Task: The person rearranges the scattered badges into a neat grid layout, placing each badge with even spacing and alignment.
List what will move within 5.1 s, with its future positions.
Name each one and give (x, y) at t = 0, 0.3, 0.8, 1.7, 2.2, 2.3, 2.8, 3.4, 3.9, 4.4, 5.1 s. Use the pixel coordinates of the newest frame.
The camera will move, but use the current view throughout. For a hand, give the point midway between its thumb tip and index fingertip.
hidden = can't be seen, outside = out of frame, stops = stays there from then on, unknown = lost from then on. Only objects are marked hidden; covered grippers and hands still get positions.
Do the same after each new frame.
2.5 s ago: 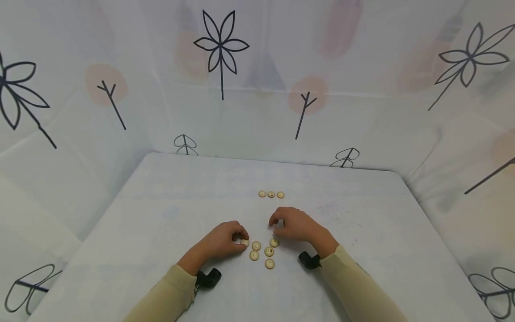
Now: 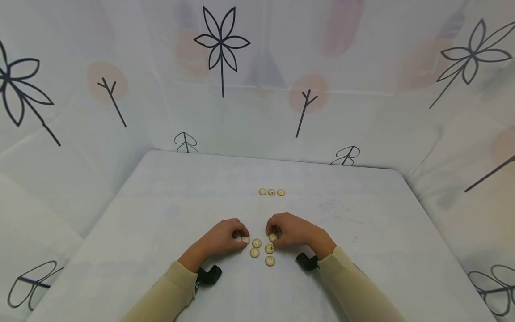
round cream badge: (273, 237) (272, 235) (270, 229) (265, 216) (263, 210) (263, 209) (262, 205) (262, 200) stops
right hand: (279, 241) (279, 238) (278, 232) (271, 218) (270, 212) (270, 211) (268, 207) (267, 203) stops

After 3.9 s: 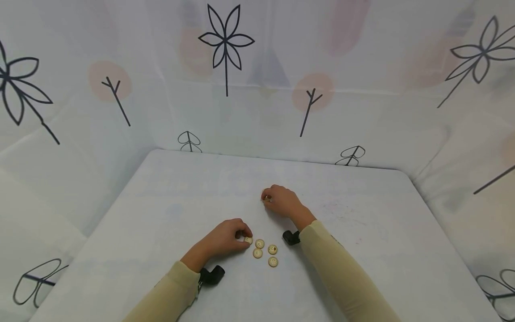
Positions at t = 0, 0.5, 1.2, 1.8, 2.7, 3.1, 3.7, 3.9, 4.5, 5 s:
right hand: (270, 202) (271, 201) (271, 200) (273, 203) (274, 211) (276, 218) (279, 226) (281, 230) (282, 241) (281, 247)

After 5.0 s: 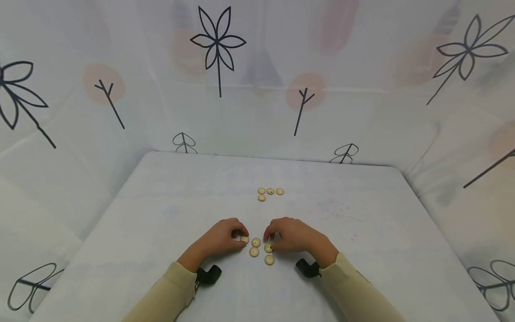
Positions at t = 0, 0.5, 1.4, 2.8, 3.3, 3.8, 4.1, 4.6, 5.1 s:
round cream badge with dark mark: (269, 248) (269, 247) (269, 244) (269, 224) (270, 217) (270, 211) (270, 208) (271, 203) (271, 200)
right hand: (277, 246) (275, 251) (275, 248) (277, 227) (277, 221) (276, 214) (276, 210) (276, 206) (277, 203)

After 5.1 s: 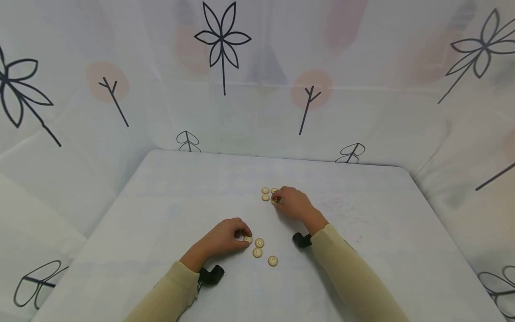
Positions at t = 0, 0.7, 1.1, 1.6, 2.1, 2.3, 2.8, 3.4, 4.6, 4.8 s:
right hand: (281, 203) (281, 201) (281, 201) (282, 202) (280, 207) (280, 210) (276, 216) (272, 224) (267, 243) (266, 245)

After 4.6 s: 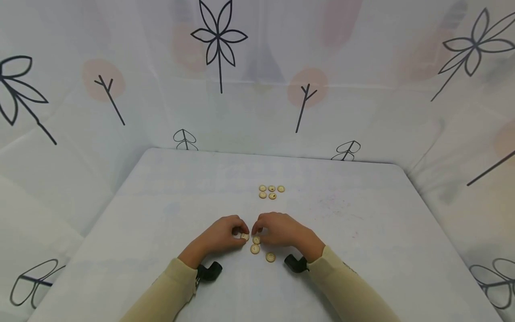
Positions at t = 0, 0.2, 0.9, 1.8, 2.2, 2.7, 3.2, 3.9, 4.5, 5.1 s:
round cream badge: (257, 240) (257, 240) (256, 240) (257, 238) (259, 233) (261, 226) (263, 220) (268, 212) (272, 207) (276, 202)
right hand: (264, 239) (264, 241) (263, 242) (263, 241) (266, 236) (268, 229) (271, 223) (274, 213) (277, 208) (282, 202)

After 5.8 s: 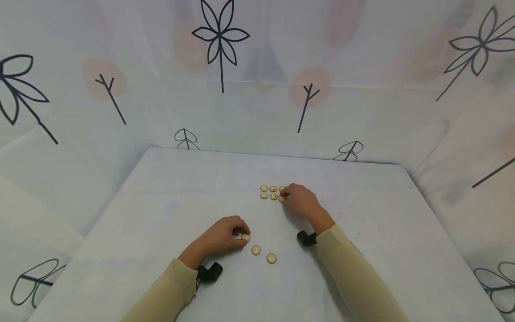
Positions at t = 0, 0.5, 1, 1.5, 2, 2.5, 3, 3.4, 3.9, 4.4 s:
right hand: (289, 199) (290, 199) (290, 199) (290, 199) (289, 199) (286, 201) (279, 207) (275, 214) (268, 224) (263, 233)

